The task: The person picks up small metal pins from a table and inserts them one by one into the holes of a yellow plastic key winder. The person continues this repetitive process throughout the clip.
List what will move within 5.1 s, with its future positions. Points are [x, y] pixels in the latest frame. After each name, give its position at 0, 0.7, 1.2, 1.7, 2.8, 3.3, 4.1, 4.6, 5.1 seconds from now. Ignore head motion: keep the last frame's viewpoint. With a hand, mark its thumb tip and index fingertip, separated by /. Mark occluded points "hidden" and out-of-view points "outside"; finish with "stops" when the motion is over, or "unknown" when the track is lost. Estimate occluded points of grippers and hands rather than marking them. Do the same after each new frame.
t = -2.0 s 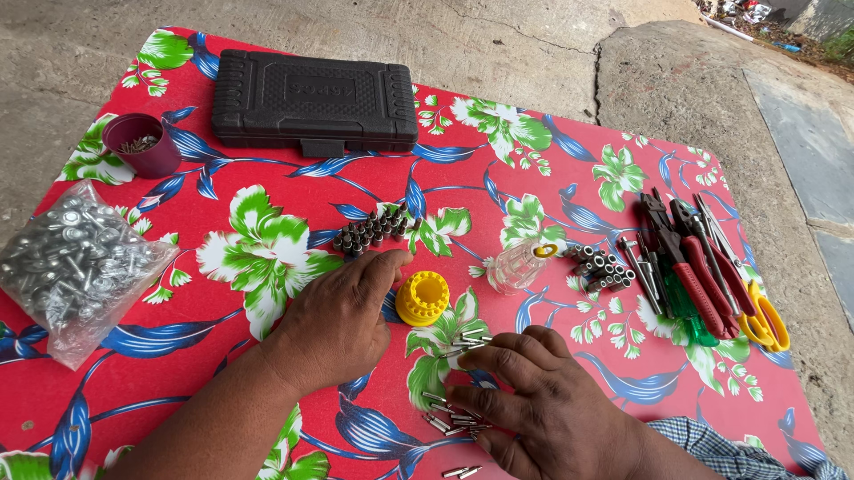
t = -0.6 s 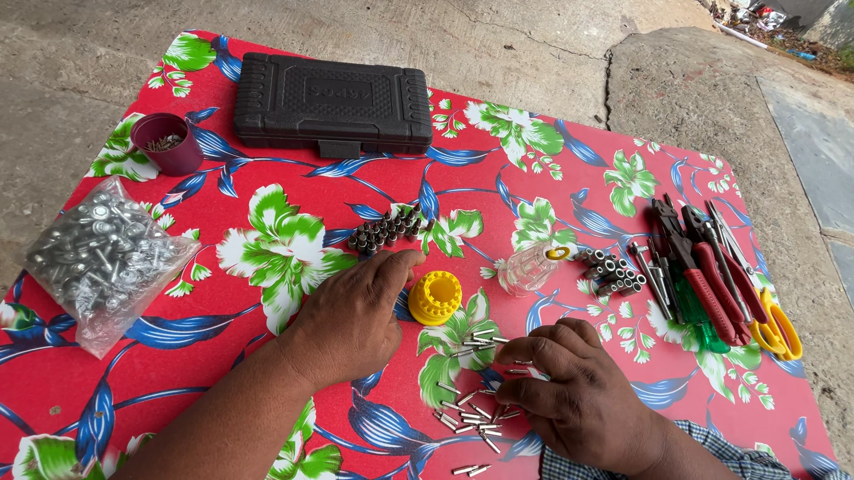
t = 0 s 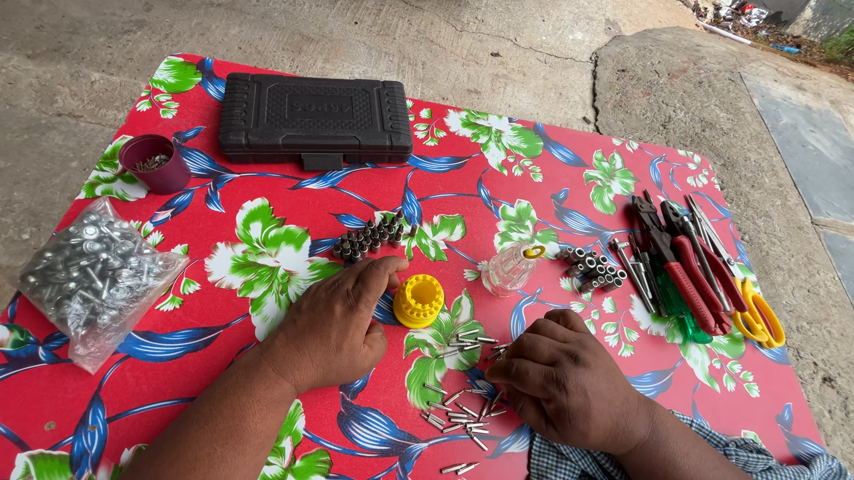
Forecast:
yellow plastic bit holder: [419, 300] [419, 300] [419, 300] [419, 300] [421, 301] [428, 299] [446, 301] [446, 301] [445, 294]
left hand: [370, 326]/[394, 260] [391, 346]/[398, 262] [406, 347]/[402, 261] [424, 338]/[407, 259] [424, 338]/[412, 260] [436, 329]/[427, 269] [449, 341]/[439, 276] [454, 339]/[441, 273] [454, 323]/[436, 271]
right hand: [508, 390]/[489, 375] [500, 416]/[479, 385] [516, 359]/[503, 338] [494, 357]/[493, 342] [483, 351]/[475, 335] [478, 303]/[464, 286] [477, 288]/[465, 273] [483, 293]/[474, 272] [493, 349]/[477, 327]

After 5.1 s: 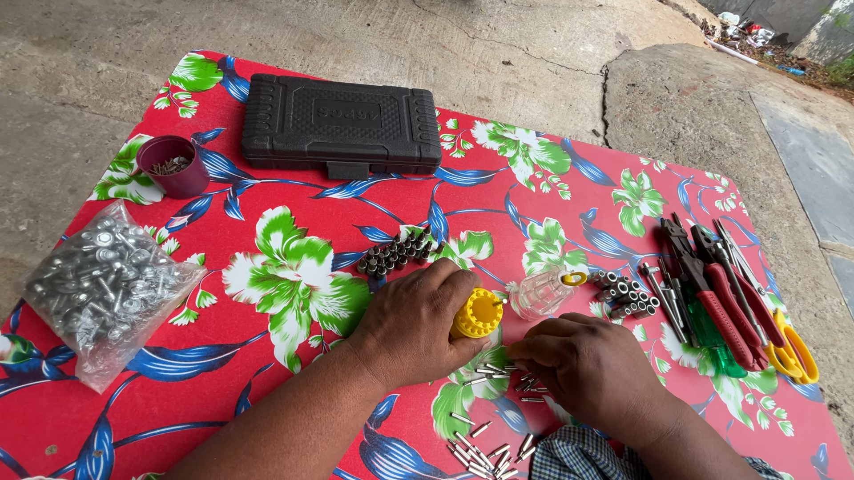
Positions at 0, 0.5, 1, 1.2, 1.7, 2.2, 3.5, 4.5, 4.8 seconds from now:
yellow plastic bit holder: [478, 313] [477, 314] [491, 332] [493, 335] [498, 335] [493, 329] [478, 308] [489, 327] [490, 329]
left hand: [487, 345]/[469, 289] [471, 341]/[477, 275] [495, 368]/[493, 300] [497, 369]/[497, 298] [497, 373]/[500, 298] [496, 365]/[492, 295] [486, 338]/[471, 276] [492, 358]/[494, 288] [494, 360]/[496, 290]
right hand: [526, 373]/[509, 349] [523, 362]/[525, 347] [536, 329]/[527, 316] [531, 330]/[540, 311] [534, 333]/[545, 306] [534, 339]/[552, 309] [504, 407]/[499, 389] [536, 322]/[528, 310] [530, 322]/[527, 308]

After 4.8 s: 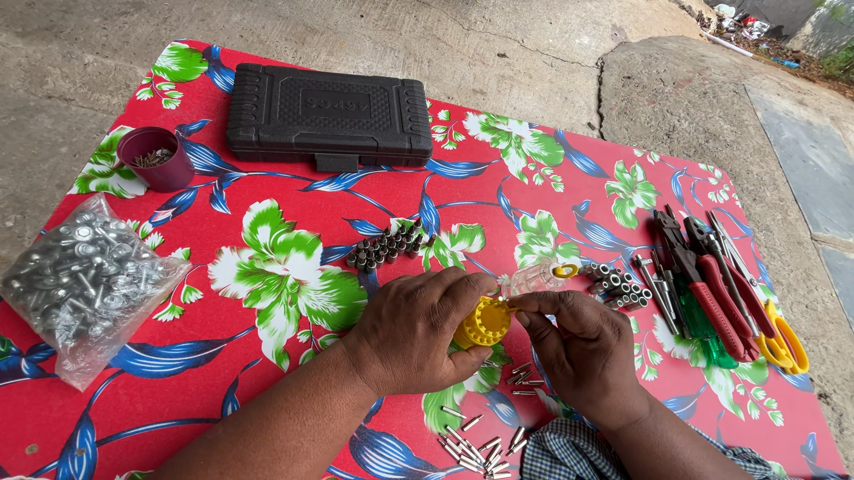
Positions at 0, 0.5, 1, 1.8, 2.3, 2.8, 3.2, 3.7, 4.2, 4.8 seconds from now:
yellow plastic bit holder: [484, 323] [486, 322] [486, 322] [470, 300] [469, 300] [470, 301] [474, 309] [485, 323] [491, 326] [469, 299]
left hand: [489, 355]/[490, 283] [489, 356]/[491, 282] [490, 354]/[490, 281] [477, 323]/[467, 259] [476, 326]/[467, 260] [477, 326]/[467, 263] [481, 334]/[478, 272] [488, 354]/[491, 279] [491, 355]/[497, 283] [474, 323]/[467, 261]
right hand: [525, 315]/[522, 301] [522, 317]/[520, 302] [522, 317]/[529, 288] [502, 380]/[477, 351] [487, 382]/[477, 364] [488, 385]/[478, 366] [521, 327]/[519, 319] [525, 324]/[532, 302] [524, 331]/[534, 306] [501, 374]/[495, 352]

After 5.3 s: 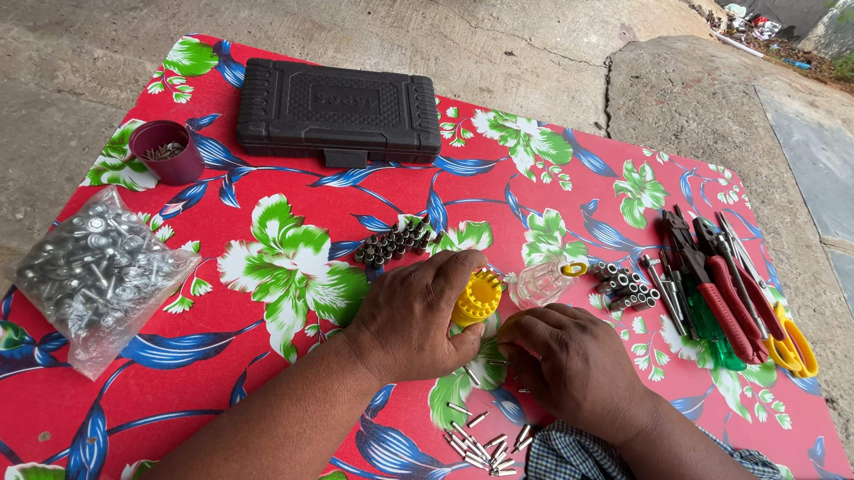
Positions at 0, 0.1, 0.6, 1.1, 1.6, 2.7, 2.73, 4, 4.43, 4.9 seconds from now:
yellow plastic bit holder: [478, 297] [477, 297] [480, 297] [479, 299] [490, 318] [488, 315] [488, 316] [494, 323] [501, 326] [501, 328]
small metal pin: hidden hidden hidden hidden [514, 305] [588, 350] [590, 351] [564, 349] [522, 317] [524, 320]
left hand: [480, 324]/[478, 257] [478, 325]/[478, 258] [478, 325]/[480, 258] [479, 324]/[481, 259] [493, 348]/[498, 275] [488, 345]/[494, 271] [488, 344]/[494, 271] [491, 351]/[500, 280] [494, 355]/[509, 283] [495, 358]/[510, 282]
right hand: [508, 373]/[506, 343] [509, 373]/[503, 344] [510, 377]/[506, 351] [506, 380]/[500, 355] [539, 318]/[528, 307] [586, 305]/[598, 286] [590, 305]/[601, 286] [566, 361]/[580, 340] [539, 338]/[548, 326] [537, 333]/[545, 317]

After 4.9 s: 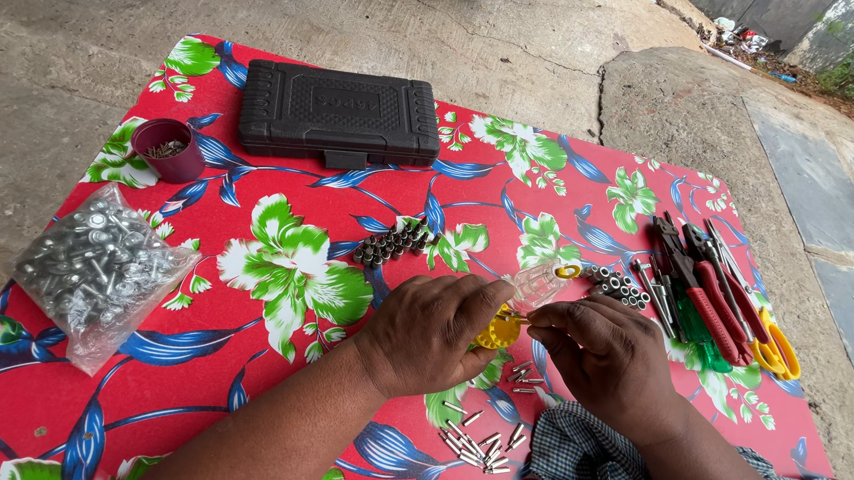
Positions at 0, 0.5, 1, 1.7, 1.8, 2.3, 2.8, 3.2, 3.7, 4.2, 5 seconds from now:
yellow plastic bit holder: [498, 328] [484, 308] [474, 298] [489, 313] [488, 314] [489, 315] [488, 312] stops
left hand: [491, 358]/[506, 283] [489, 338]/[483, 260] [485, 324]/[471, 249] [492, 345]/[493, 270] [494, 344]/[493, 271] [495, 342]/[493, 273] [493, 342]/[492, 271] [492, 343]/[489, 268] [491, 347]/[488, 267] [484, 343]/[485, 282] [486, 340]/[479, 283]
right hand: [532, 334]/[541, 318] [511, 378]/[499, 355] [481, 393]/[455, 362] [530, 323]/[532, 312] [530, 323]/[530, 311] [529, 321]/[532, 311] [530, 321]/[534, 303] [537, 323]/[540, 309] [530, 329]/[525, 305] [534, 331]/[534, 314] [517, 383]/[510, 358]

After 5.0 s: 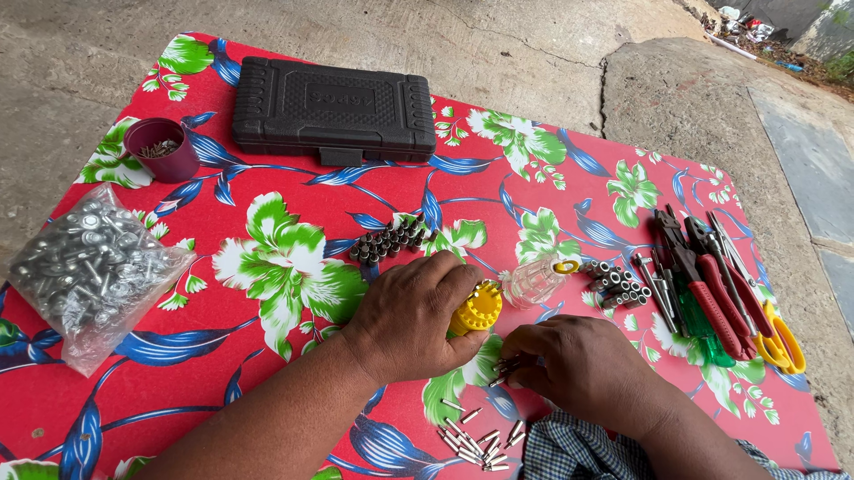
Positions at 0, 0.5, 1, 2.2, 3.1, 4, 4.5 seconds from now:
small metal pin: hidden hidden [502, 360] [508, 305] hidden hidden hidden
left hand: [482, 336]/[474, 280] [483, 337]/[475, 278] [474, 337]/[477, 274] [489, 349]/[493, 275] [484, 345]/[481, 271] [477, 327]/[469, 259] [479, 328]/[471, 257]
right hand: [513, 380]/[507, 355] [514, 398]/[489, 378] [515, 360]/[515, 348] [522, 314]/[528, 304] [529, 322]/[524, 306] [514, 372]/[511, 353] [519, 372]/[514, 356]

